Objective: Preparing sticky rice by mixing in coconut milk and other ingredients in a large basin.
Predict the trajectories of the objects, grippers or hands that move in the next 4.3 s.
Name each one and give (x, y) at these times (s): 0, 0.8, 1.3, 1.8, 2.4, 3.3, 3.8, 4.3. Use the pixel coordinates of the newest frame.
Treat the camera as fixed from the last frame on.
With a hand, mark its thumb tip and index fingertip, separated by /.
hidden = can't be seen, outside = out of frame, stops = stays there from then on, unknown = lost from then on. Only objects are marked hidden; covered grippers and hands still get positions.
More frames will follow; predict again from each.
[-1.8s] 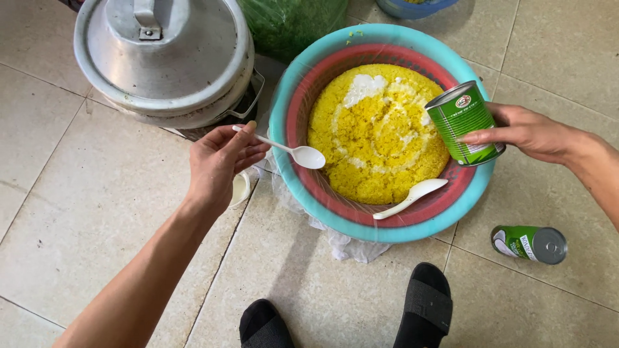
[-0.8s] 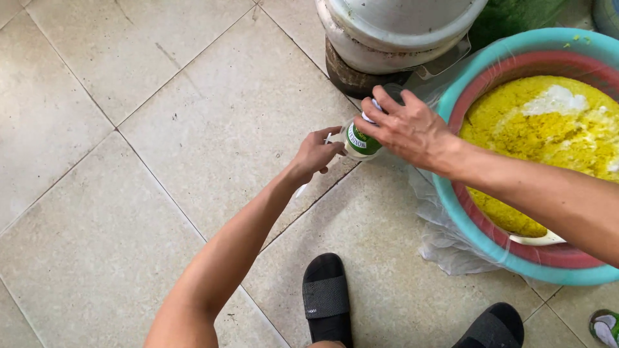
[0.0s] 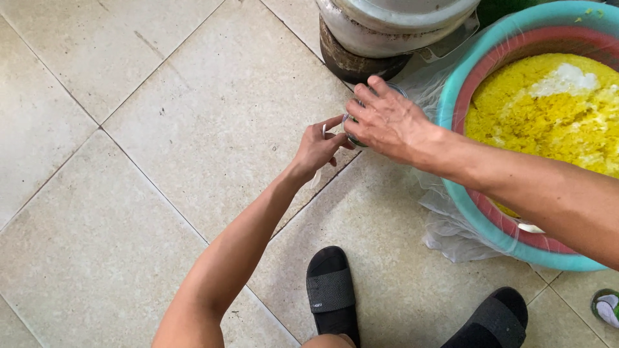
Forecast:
green coconut milk can: (362, 126) (372, 120) (361, 122) (382, 118) (546, 71) outside outside outside
small white plastic spoon: (319, 159) (323, 160) (320, 160) (326, 164) (410, 157) outside outside outside
clear plastic cup: (350, 138) (355, 136) (348, 133) (357, 135) (492, 90) outside outside outside
left hand: (345, 134)/(345, 115) (348, 134)/(350, 112) (346, 131)/(347, 113) (349, 133)/(348, 116) (502, 92)/(502, 64) outside outside outside
right hand: (365, 127)/(354, 116) (405, 116)/(353, 108) (372, 129)/(367, 122) (419, 153)/(403, 67) (574, 189)/(578, 94) outside outside outside

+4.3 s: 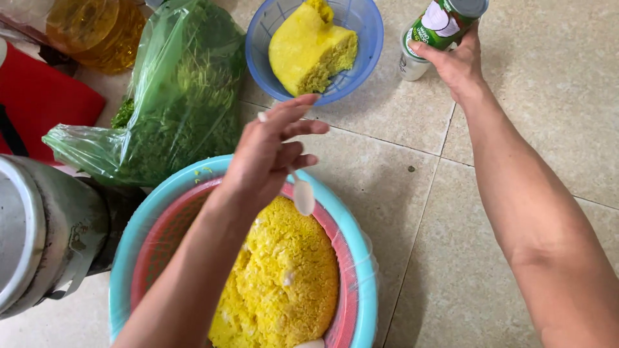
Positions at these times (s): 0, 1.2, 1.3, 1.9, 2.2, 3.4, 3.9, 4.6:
green coconut milk can: (443, 22) (445, 20) (435, 33) (435, 33) (435, 33) (435, 33) hidden hidden
green coconut milk can: outside outside outside outside outside outside (448, 325) (452, 311)
small white plastic spoon: (290, 172) (264, 180) (264, 179) (277, 243) (302, 316) (324, 242) (331, 250) (331, 250)
left hand: (299, 109)/(315, 97) (259, 119)/(284, 107) (253, 117)/(286, 108) (250, 278)/(280, 214) (158, 338)/(193, 280) outside outside/(462, 334) outside/(472, 330)
right hand: (415, 47)/(451, 7) (416, 55)/(490, 3) (431, 67)/(511, 25) (252, 318)/(255, 297) outside/(298, 331) (344, 298)/(339, 279) outside (451, 347)/outside

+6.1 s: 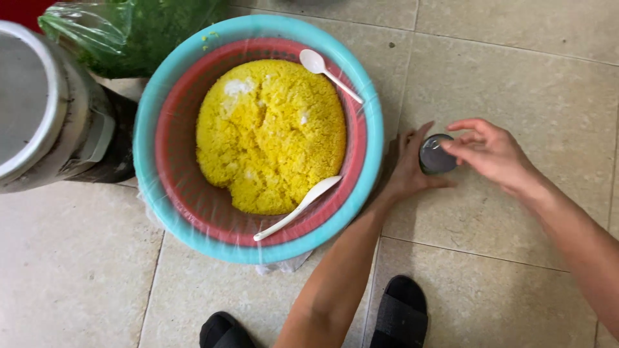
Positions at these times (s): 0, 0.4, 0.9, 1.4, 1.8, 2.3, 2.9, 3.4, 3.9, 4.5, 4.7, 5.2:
green coconut milk can: (435, 156) (442, 150) (448, 151) (443, 150) (441, 151) (443, 152) (445, 151) (444, 150) (435, 154) stops
round metal pull-tab can lid: (438, 155) (443, 150) (449, 150) (447, 147) (445, 146) (447, 149) (465, 169) (479, 159) (296, 162) (284, 135) (304, 114) (324, 135)
left hand: (447, 181)/(433, 129) (454, 175)/(435, 125) (457, 173)/(441, 130) (454, 171)/(445, 134) (450, 173)/(442, 135) (449, 173)/(442, 135) (453, 176)/(442, 134) (445, 177)/(440, 133) (434, 209)/(407, 160) (416, 227)/(409, 199) (417, 226)/(411, 199) (415, 230)/(410, 204)
right hand: (451, 144)/(449, 139) (437, 166)/(442, 133) (452, 173)/(470, 149) (447, 174)/(475, 144) (443, 174)/(473, 148) (442, 173)/(469, 162) (476, 181)/(481, 186) (502, 164)/(493, 177) (303, 151)/(317, 151) (308, 103)/(292, 105) (319, 87)/(319, 102) (335, 114)/(349, 116)

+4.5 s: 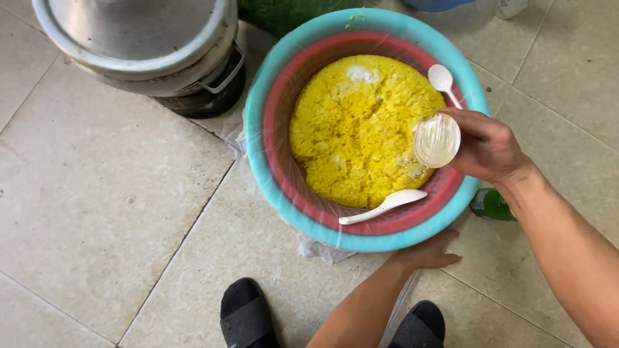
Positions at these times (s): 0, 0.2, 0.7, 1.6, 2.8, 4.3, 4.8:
green coconut milk can: (495, 204) (495, 204) (495, 204) (495, 204) (495, 204) (407, 172) (337, 131)
small white plastic spoon: (448, 90) (448, 90) (448, 90) (448, 90) (448, 90) (456, 75) (385, 137)
round metal pull-tab can lid: (436, 140) (441, 126) (440, 152) (378, 141) (471, 75) stops
left hand: (461, 263)/(458, 234) (463, 262)/(461, 236) (461, 265)/(460, 240) (461, 261)/(460, 237) (506, 255)/(485, 203) (434, 227)/(431, 143) (353, 167)/(344, 104)
right hand: (454, 118)/(430, 113) (453, 106)/(442, 119) (449, 135)/(457, 141) (383, 124)/(391, 129) (511, 75)/(511, 81) (467, 107)/(473, 103) (445, 175)/(442, 153)

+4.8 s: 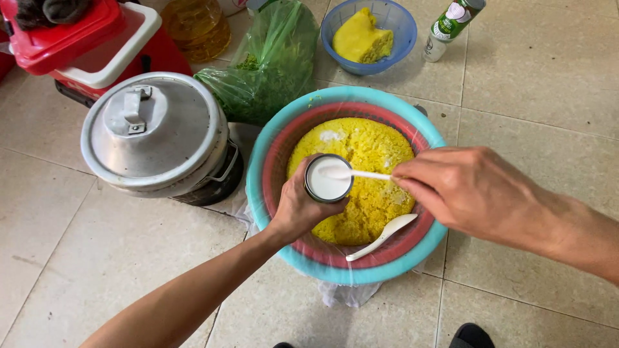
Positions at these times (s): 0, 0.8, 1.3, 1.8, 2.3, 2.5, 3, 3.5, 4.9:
green coconut milk can: (328, 179) (340, 185) (349, 183) (351, 177) (355, 174) (355, 174) (351, 166) (346, 164) (348, 157)
small white plastic spoon: (358, 173) (363, 162) (366, 159) (368, 153) (364, 166) (360, 160) (360, 151) (357, 157) (361, 134)
left hand: (347, 202)/(326, 159) (365, 205)/(347, 161) (372, 203)/(356, 158) (371, 199)/(355, 155) (373, 201)/(352, 153) (373, 201)/(352, 152) (371, 192)/(349, 143) (367, 189)/(347, 143) (368, 185)/(349, 136)
right hand: (407, 187)/(400, 173) (364, 171)/(370, 161) (368, 162)/(377, 158) (368, 157)/(375, 156) (363, 165)/(373, 166) (361, 159)/(373, 158) (358, 150)/(369, 148) (358, 153)/(370, 154) (368, 161)/(378, 106)

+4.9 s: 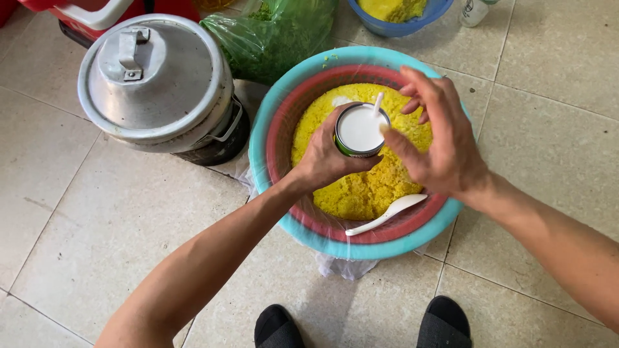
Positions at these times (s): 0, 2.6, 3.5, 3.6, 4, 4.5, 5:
green coconut milk can: (361, 130) hidden hidden (439, 98) (433, 143) (432, 134) (431, 125)
small white plastic spoon: (377, 104) hidden hidden (446, 75) (434, 104) (440, 94) (446, 83)
left hand: (378, 163)/(363, 105) (250, 187)/(267, 166) (258, 188)/(276, 169) (258, 188)/(276, 169) (266, 186)/(280, 168) (267, 187)/(283, 168) (359, 98)/(373, 87)

